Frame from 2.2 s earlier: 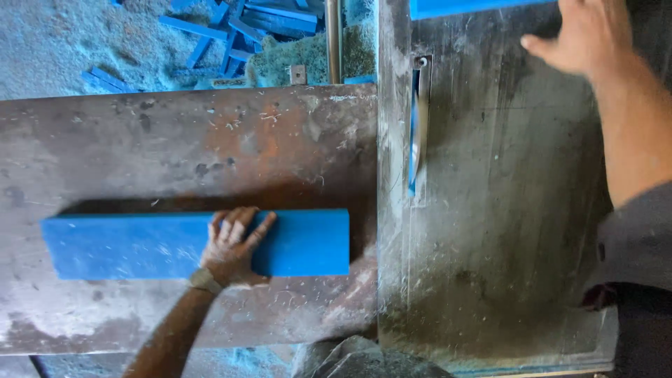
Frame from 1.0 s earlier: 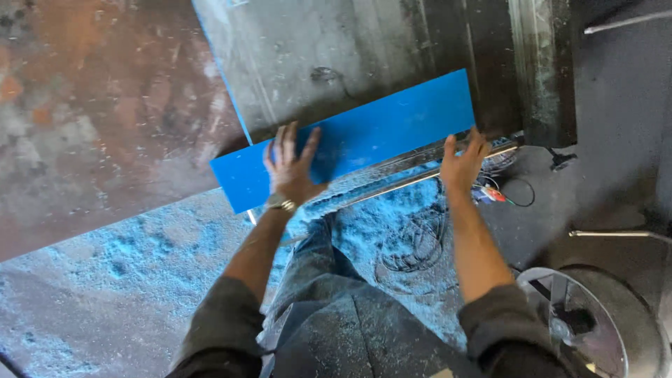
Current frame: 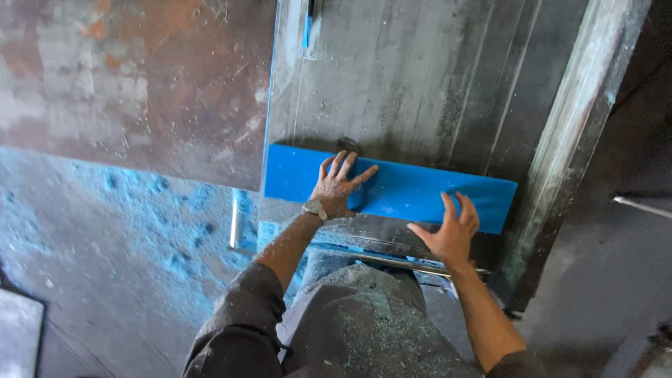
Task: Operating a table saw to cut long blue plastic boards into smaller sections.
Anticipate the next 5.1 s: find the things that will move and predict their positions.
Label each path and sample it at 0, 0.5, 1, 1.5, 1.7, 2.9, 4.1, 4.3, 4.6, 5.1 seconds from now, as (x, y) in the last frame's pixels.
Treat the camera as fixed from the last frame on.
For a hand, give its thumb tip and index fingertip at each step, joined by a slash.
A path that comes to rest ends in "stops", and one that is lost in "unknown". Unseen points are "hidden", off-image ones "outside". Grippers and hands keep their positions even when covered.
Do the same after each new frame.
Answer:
short blue plastic board: (388, 189) (409, 154) (412, 118) (419, 96) (422, 87) (429, 83) (430, 83) (425, 82) (427, 75) (430, 68)
left hand: (354, 219)/(376, 167) (380, 188)/(409, 128) (400, 161)/(427, 90) (404, 141)/(435, 66) (408, 132)/(443, 58) (436, 126)/(474, 59) (423, 127)/(463, 57) (424, 122)/(464, 54) (427, 119)/(466, 49) (433, 113)/(469, 41)
right hand: (416, 222)/(449, 195) (435, 188)/(461, 138) (448, 156)/(472, 100) (453, 136)/(477, 77) (452, 128)/(483, 68) (459, 125)/(484, 60) (454, 126)/(491, 65) (454, 126)/(491, 63) (455, 122)/(493, 57) (458, 115)/(495, 49)

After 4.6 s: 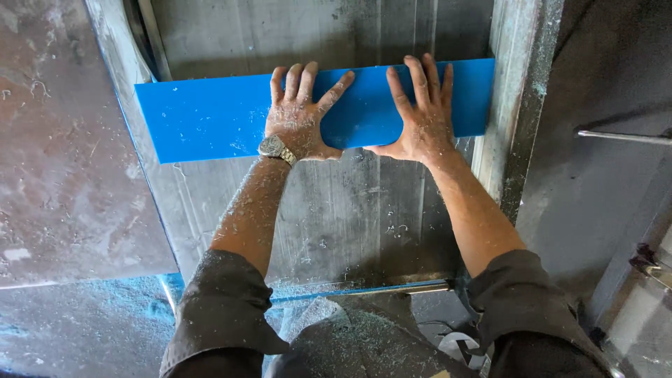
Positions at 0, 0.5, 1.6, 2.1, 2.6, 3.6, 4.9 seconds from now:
short blue plastic board: (318, 110) (320, 101) (318, 79) (317, 69) (316, 58) (315, 30) outside
left hand: (335, 161)/(352, 75) (340, 151)/(353, 63) (340, 131)/(355, 39) (340, 126)/(354, 29) (337, 115)/(352, 16) (339, 89)/outside (338, 9)/outside
right hand: (372, 150)/(389, 75) (372, 140)/(389, 65) (372, 120)/(391, 39) (372, 112)/(390, 29) (373, 102)/(390, 17) (373, 78)/outside (373, 2)/outside

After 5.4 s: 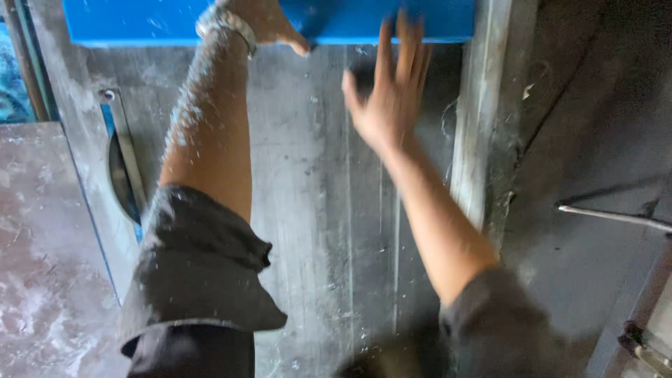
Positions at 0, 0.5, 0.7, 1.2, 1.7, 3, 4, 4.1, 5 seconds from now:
short blue plastic board: (273, 13) hidden hidden hidden outside outside outside outside outside
right hand: (339, 92)/(372, 38) (332, 210)/(349, 175) (335, 210)/(350, 179) (333, 335)/(351, 318) outside outside outside outside outside

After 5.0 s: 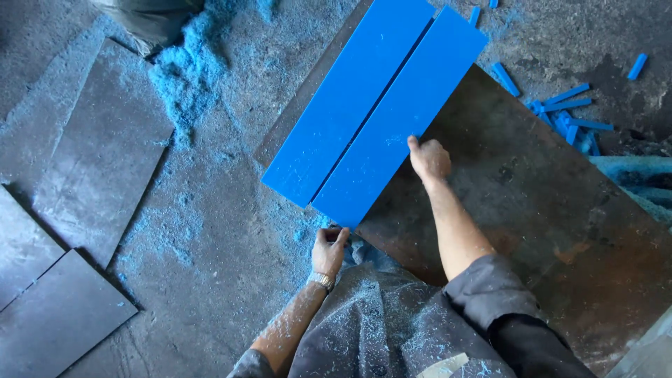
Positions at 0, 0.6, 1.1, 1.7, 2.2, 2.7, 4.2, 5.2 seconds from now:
short blue plastic board: (401, 120) (400, 120) (389, 133) (389, 133) (389, 133) (389, 133) (389, 133) hidden
left hand: (346, 230)/(335, 232) (331, 205)/(326, 205) (382, 253)/(376, 253) (466, 278)/(455, 271) (474, 275)/(461, 269) (510, 258)/(499, 245) (577, 375)/(616, 340) (567, 362)/(608, 334)
right hand: (416, 131)/(422, 151) (389, 151)/(400, 147) (443, 240)/(440, 249) (478, 319)/(471, 318) (493, 334)/(483, 333) (479, 339)/(466, 339) outside outside

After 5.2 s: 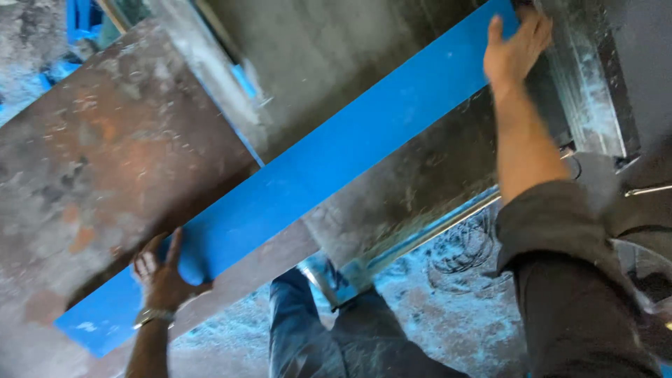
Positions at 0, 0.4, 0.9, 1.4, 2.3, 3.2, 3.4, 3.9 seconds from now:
long blue plastic board: (302, 176) (304, 178) (155, 311) outside outside (250, 88) (247, 85) (238, 68)
left hand: (212, 288)/(180, 230) (215, 286)/(180, 228) (219, 289)/(186, 227) (210, 249)/(176, 181) (213, 221)/(162, 159) (223, 212)/(176, 149) stops
right hand: (495, 22)/(521, 12) (526, 57)/(529, 91) (397, 163)/(389, 93) (409, 116)/(394, 40) (369, 125)/(349, 43) (343, 129)/(329, 56) (344, 130)/(329, 57) (353, 125)/(329, 58)

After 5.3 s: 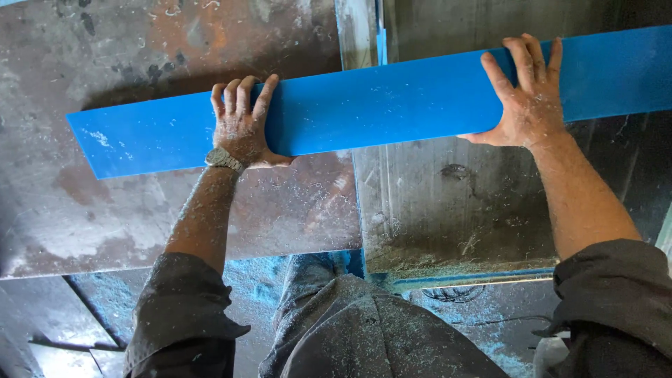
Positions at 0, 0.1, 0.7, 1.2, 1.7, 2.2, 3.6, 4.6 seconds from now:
long blue plastic board: (383, 105) (384, 105) (386, 97) (385, 91) (387, 88) (385, 82) (382, 72) (385, 54)
left hand: (290, 164)/(273, 76) (291, 164)/(274, 75) (290, 157)/(274, 68) (286, 152)/(271, 63) (285, 149)/(272, 61) (288, 146)/(272, 55) (279, 135)/(266, 44) (275, 128)/(261, 26)
right hand: (470, 138)/(486, 62) (469, 138)/(483, 60) (472, 130)/(485, 51) (465, 127)/(485, 42) (466, 126)/(484, 37) (476, 120)/(488, 37) (466, 111)/(487, 17) (470, 95)/(485, 1)

